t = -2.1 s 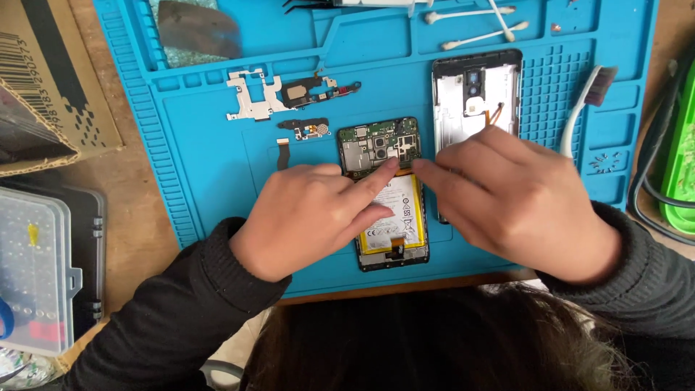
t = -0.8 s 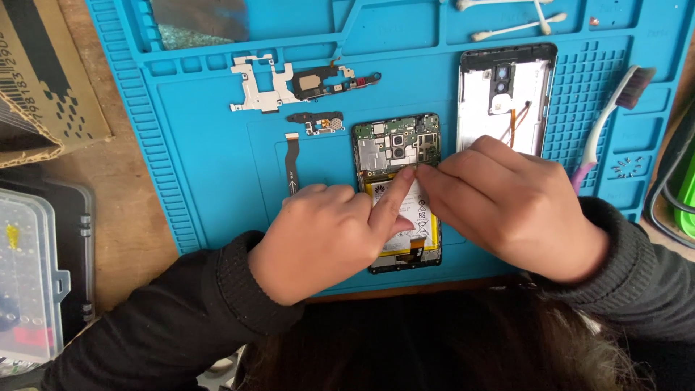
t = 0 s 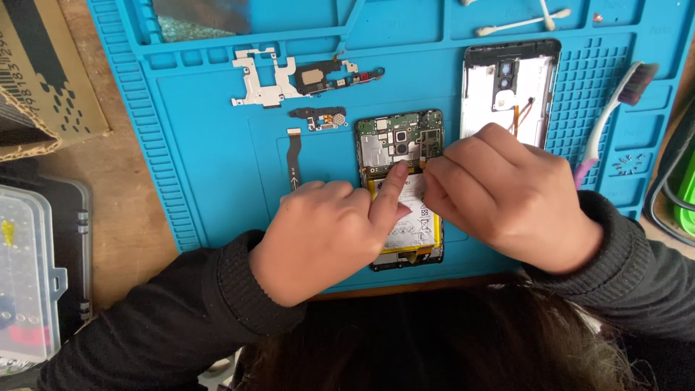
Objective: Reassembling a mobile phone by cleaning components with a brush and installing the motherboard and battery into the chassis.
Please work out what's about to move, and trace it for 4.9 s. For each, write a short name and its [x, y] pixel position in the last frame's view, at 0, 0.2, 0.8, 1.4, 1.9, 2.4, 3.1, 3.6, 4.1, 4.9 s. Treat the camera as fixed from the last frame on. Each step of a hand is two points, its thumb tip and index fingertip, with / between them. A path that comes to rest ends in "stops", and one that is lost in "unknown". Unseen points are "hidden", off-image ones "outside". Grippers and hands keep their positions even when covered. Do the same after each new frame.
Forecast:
black ribbon cable with orange connector end: [419, 255] [419, 255] [419, 255] [419, 255] [419, 255] [419, 255] [419, 255] [419, 255] [419, 255] [419, 217]
left hand: [401, 210]/[404, 165] [399, 213]/[405, 165] [397, 214]/[404, 164] [398, 214]/[405, 166] [400, 209]/[408, 165] [401, 199]/[418, 159] [396, 196]/[420, 155] [367, 174]/[423, 156] [387, 203]/[391, 198] [349, 181]/[377, 166]
right hand: [426, 168]/[439, 166] [426, 176]/[443, 166] [444, 174]/[452, 165] [426, 177]/[431, 164] [428, 176]/[430, 166] [432, 176]/[431, 168] [444, 192]/[452, 183] [486, 168]/[502, 164] [473, 183]/[467, 166] [423, 245]/[417, 204]

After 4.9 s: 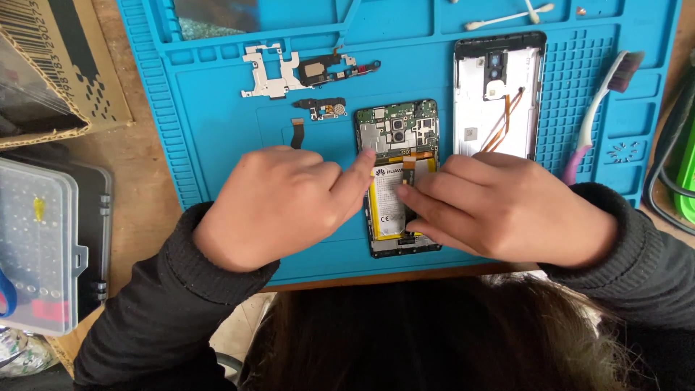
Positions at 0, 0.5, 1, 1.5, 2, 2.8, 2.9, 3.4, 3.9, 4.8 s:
left hand: [343, 168]/[368, 153] [368, 218]/[385, 164] [374, 214]/[385, 165] [373, 213]/[384, 164] [377, 205]/[392, 161] [362, 195]/[397, 176] [365, 195]/[394, 173] [366, 193]/[397, 168] [358, 191]/[396, 167] [359, 198]/[393, 174]
right hand: [412, 227]/[405, 186] [416, 207]/[397, 179] [425, 209]/[408, 188] [426, 206]/[407, 185] [418, 202]/[409, 168] [422, 195]/[407, 156] [424, 192]/[411, 157] [428, 195]/[431, 174] [423, 192]/[418, 170] [414, 201]/[434, 198]

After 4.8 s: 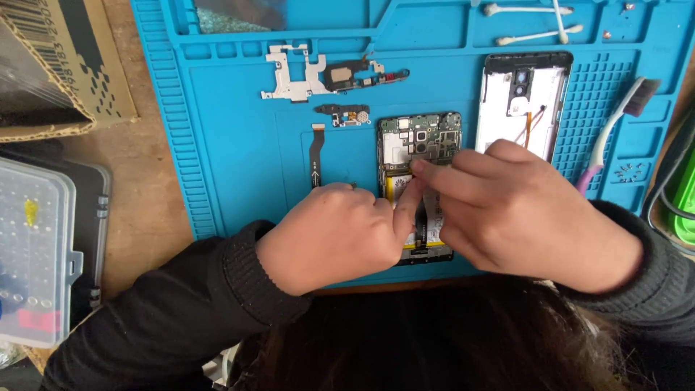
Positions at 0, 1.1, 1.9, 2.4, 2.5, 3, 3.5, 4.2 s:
left hand: [380, 209]/[416, 186] [405, 217]/[422, 180] [381, 213]/[419, 196] [380, 210]/[420, 192] [382, 211]/[420, 193] [381, 212]/[423, 193] [414, 214]/[432, 195] [428, 200]/[427, 185]
right hand: [440, 215]/[457, 213] [466, 197]/[476, 205] [446, 202]/[436, 190] [457, 203]/[455, 198] [456, 202]/[450, 196] [450, 192]/[455, 199] [515, 165]/[539, 198] [481, 193]/[489, 206]

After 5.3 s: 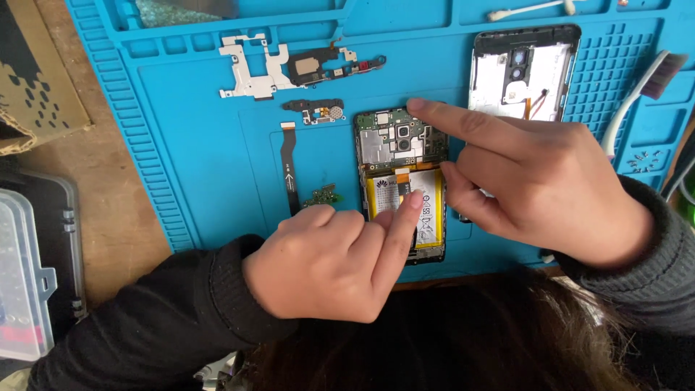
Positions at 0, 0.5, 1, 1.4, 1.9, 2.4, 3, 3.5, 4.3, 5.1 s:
left hand: [389, 218]/[420, 194] [415, 236]/[405, 182] [410, 231]/[411, 200] [409, 238]/[418, 216] [410, 236]/[416, 199] [425, 238]/[405, 188] [421, 231]/[404, 174] [417, 221]/[403, 174] [417, 218]/[383, 196] [395, 208]/[385, 124]
right hand: [447, 166]/[479, 182] [447, 171]/[472, 180] [447, 171]/[476, 183] [444, 173]/[476, 183] [445, 171]/[477, 183] [446, 170]/[480, 183] [447, 170]/[480, 181] [448, 169]/[480, 181] [443, 179]/[466, 170] [446, 278]/[438, 248]

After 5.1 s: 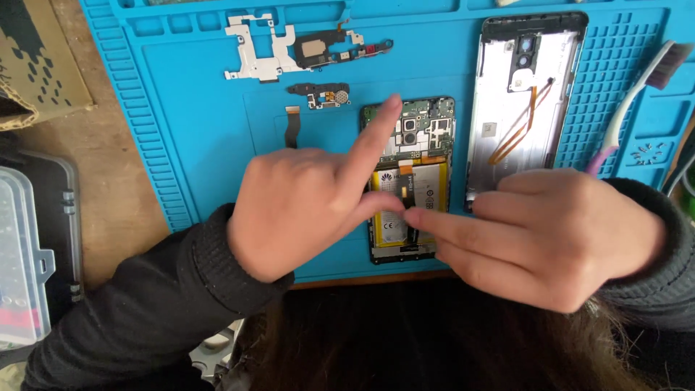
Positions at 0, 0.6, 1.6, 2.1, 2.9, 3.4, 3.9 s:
left hand: [399, 201]/[393, 114] [400, 204]/[390, 106] [422, 221]/[388, 104] [418, 219]/[388, 103] [419, 221]/[389, 107] [418, 225]/[389, 106] [418, 233]/[391, 105]
right hand: [452, 267]/[444, 238] [432, 233]/[440, 204] [442, 225]/[448, 203] [446, 208]/[442, 182] [437, 210]/[427, 183] [428, 197]/[436, 190] [477, 205]/[466, 189]

